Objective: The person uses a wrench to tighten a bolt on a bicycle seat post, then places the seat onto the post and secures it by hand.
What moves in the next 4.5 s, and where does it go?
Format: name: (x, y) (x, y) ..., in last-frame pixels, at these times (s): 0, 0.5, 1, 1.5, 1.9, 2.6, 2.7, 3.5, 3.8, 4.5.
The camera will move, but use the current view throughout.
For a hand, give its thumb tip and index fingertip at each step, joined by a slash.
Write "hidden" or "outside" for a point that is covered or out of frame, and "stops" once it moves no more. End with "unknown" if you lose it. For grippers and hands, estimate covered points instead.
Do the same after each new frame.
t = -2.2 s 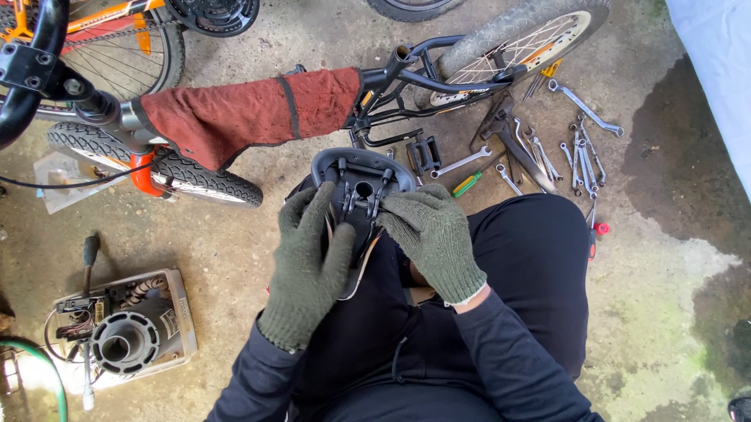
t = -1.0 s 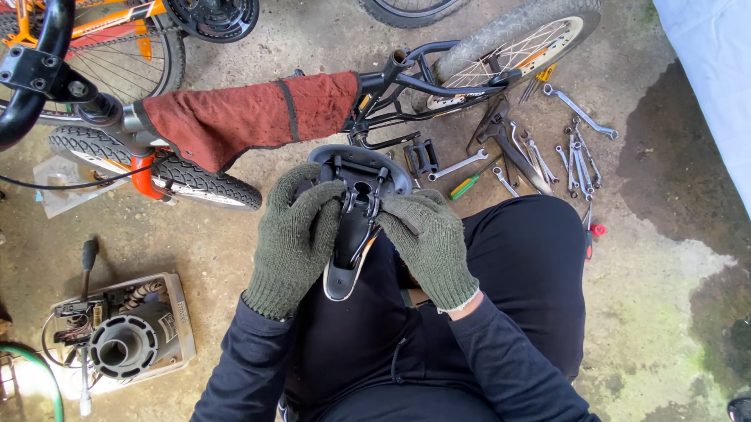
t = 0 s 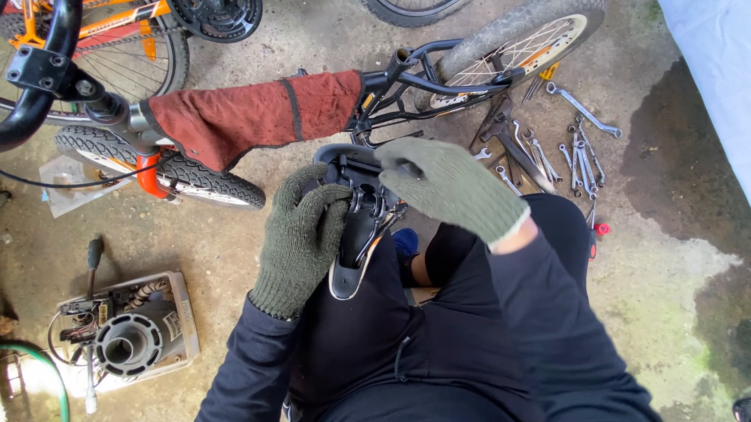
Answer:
left hand: (340, 203)/(346, 190) (343, 203)/(349, 191) (345, 203)/(349, 192) (342, 205)/(345, 198) (346, 209)/(348, 199) (346, 207)/(353, 195) (346, 207)/(352, 196) (346, 218)/(352, 199) (354, 220)/(342, 183) (365, 221)/(351, 186)
right hand: (388, 181)/(383, 164) (366, 192)/(356, 181) (369, 186)/(372, 180) (370, 188)/(375, 183) (384, 218)/(374, 193) (378, 224)/(382, 205) (374, 225)/(373, 202) (363, 205)/(361, 197) (355, 202)/(358, 187) (357, 205)/(367, 185)

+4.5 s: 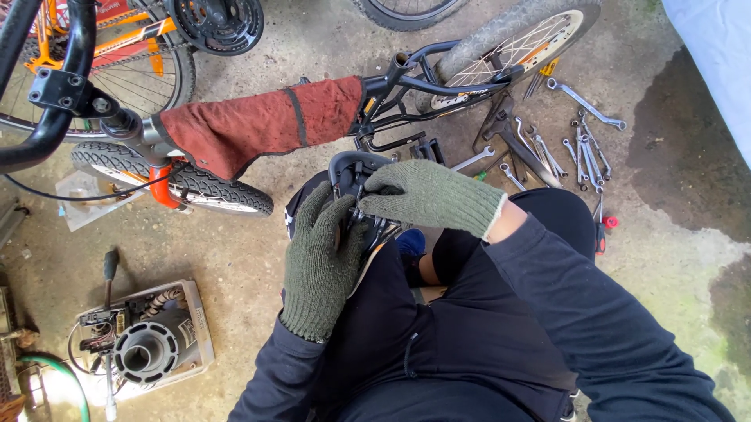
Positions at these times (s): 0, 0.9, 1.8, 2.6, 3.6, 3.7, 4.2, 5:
left hand: (366, 224)/(351, 190) (357, 226)/(348, 193) (356, 226)/(349, 202) (355, 224)/(351, 200) (358, 225)/(355, 204) (359, 225)/(357, 203) (358, 226)/(343, 197) (353, 232)/(343, 191)
right hand: (358, 209)/(367, 189) (392, 233)/(395, 212) (390, 226)/(397, 208) (394, 228)/(395, 205) (399, 226)/(392, 210) (396, 226)/(393, 212) (390, 225)/(391, 209) (396, 227)/(400, 203)

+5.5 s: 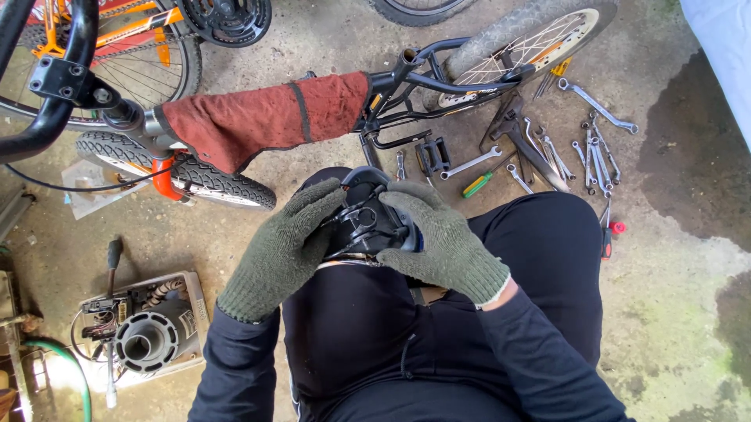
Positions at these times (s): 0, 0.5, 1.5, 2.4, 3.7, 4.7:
left hand: (331, 230)/(348, 193) (371, 262)/(342, 190) (372, 263)/(348, 190) (370, 262)/(353, 194) (383, 258)/(368, 193) (385, 255)/(366, 186)
right hand: (381, 255)/(385, 193) (375, 253)/(376, 203) (381, 237)/(384, 203) (361, 226)/(362, 193) (368, 226)/(371, 189) (371, 223)/(374, 179)

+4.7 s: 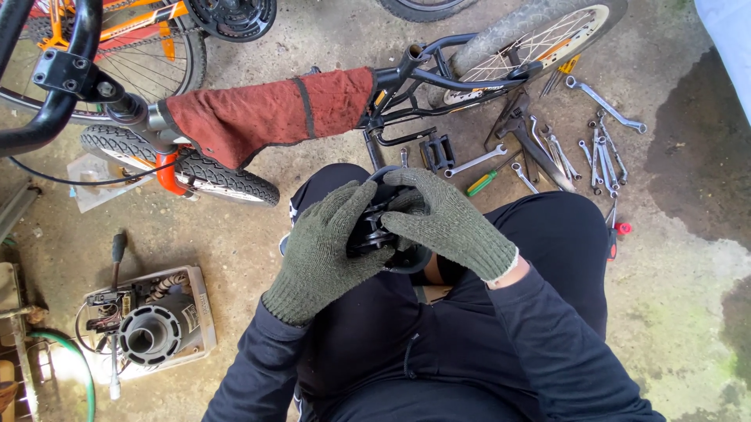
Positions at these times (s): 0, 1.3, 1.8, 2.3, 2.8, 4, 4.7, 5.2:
left hand: (389, 252)/(371, 182) (383, 266)/(366, 189) (370, 261)/(369, 207) (370, 253)/(366, 206) (374, 253)/(367, 207) (372, 256)/(369, 210) (367, 255)/(366, 208) (372, 250)/(368, 205)
right hand: (375, 220)/(379, 175) (374, 265)/(364, 198) (379, 255)/(369, 205) (383, 242)/(369, 199) (383, 272)/(368, 195) (369, 270)/(362, 197) (364, 266)/(360, 191) (359, 256)/(362, 182)

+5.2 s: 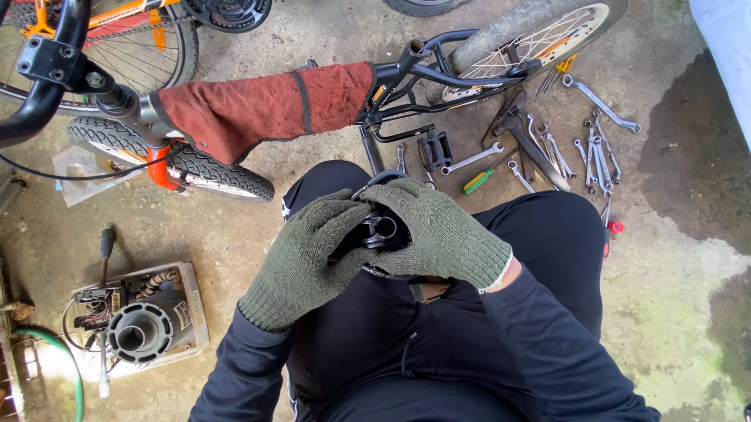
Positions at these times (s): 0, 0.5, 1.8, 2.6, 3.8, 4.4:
black bicycle saddle with metal clamp: (370, 231) (370, 231) (370, 230) (370, 229) (414, 190) (450, 118)
left hand: (373, 249)/(370, 203) (372, 251)/(370, 203) (382, 269)/(363, 189) (378, 268)/(365, 196) (399, 213)/(372, 133) (418, 138)/(426, 110)
right hand: (360, 255)/(363, 180) (374, 266)/(365, 197) (407, 243)/(409, 204) (407, 238)/(409, 207) (471, 184)/(467, 156) (503, 104)/(510, 78)

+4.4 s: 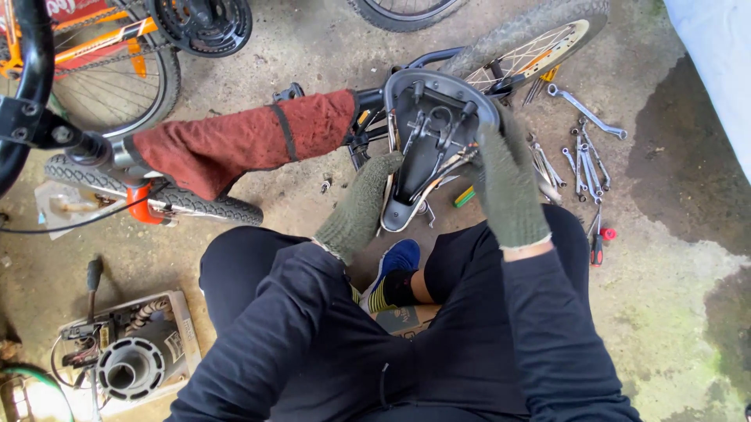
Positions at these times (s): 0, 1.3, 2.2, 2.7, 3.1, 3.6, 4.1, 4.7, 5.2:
black bicycle saddle with metal clamp: (431, 141) (441, 119) (445, 113) (443, 112) (428, 109) (452, 94) (431, 89) stops
left hand: (399, 163)/(407, 132) (427, 137)/(420, 119) (457, 127)/(425, 106) (427, 132)/(428, 110) (406, 120)/(421, 117) (450, 126)/(424, 109) (413, 161)/(403, 147) (409, 121)/(406, 106) (408, 106)/(411, 90)
right hand: (483, 127)/(489, 99) (468, 145)/(471, 125) (468, 163)/(469, 135) (474, 143)/(480, 122) (412, 184)/(458, 121) (429, 148)/(456, 122) (422, 141)/(456, 103) (421, 129)/(449, 92) (443, 76)/(448, 69)

